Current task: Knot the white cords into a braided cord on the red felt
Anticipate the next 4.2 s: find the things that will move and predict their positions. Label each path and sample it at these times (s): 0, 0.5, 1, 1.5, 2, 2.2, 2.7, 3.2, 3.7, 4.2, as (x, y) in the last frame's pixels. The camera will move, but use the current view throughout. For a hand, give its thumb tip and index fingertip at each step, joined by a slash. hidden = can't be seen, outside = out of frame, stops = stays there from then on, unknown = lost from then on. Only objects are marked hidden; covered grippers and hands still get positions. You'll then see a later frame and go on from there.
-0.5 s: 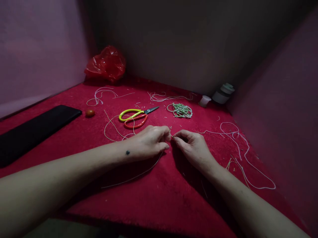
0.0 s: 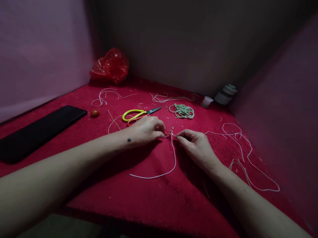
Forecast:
knotted white cords: (172, 135) (172, 135) (171, 135) (164, 137) (168, 136) stops
left hand: (163, 133)/(164, 133) (160, 134)/(161, 136) (157, 135)/(156, 136) (154, 139)/(153, 140) (153, 132)/(153, 137) (158, 130)/(160, 131) (164, 134)/(165, 138) (162, 135)/(165, 135) (170, 134)/(166, 138) (169, 135)/(164, 138)
right hand: (178, 137)/(174, 140) (180, 137)/(175, 141) (177, 138)/(171, 135) (168, 140)/(167, 142) (169, 139)/(169, 140) (169, 138)/(167, 133) (172, 135)/(167, 128) (171, 136)/(167, 138) (169, 135)/(169, 141) (172, 138)/(169, 136)

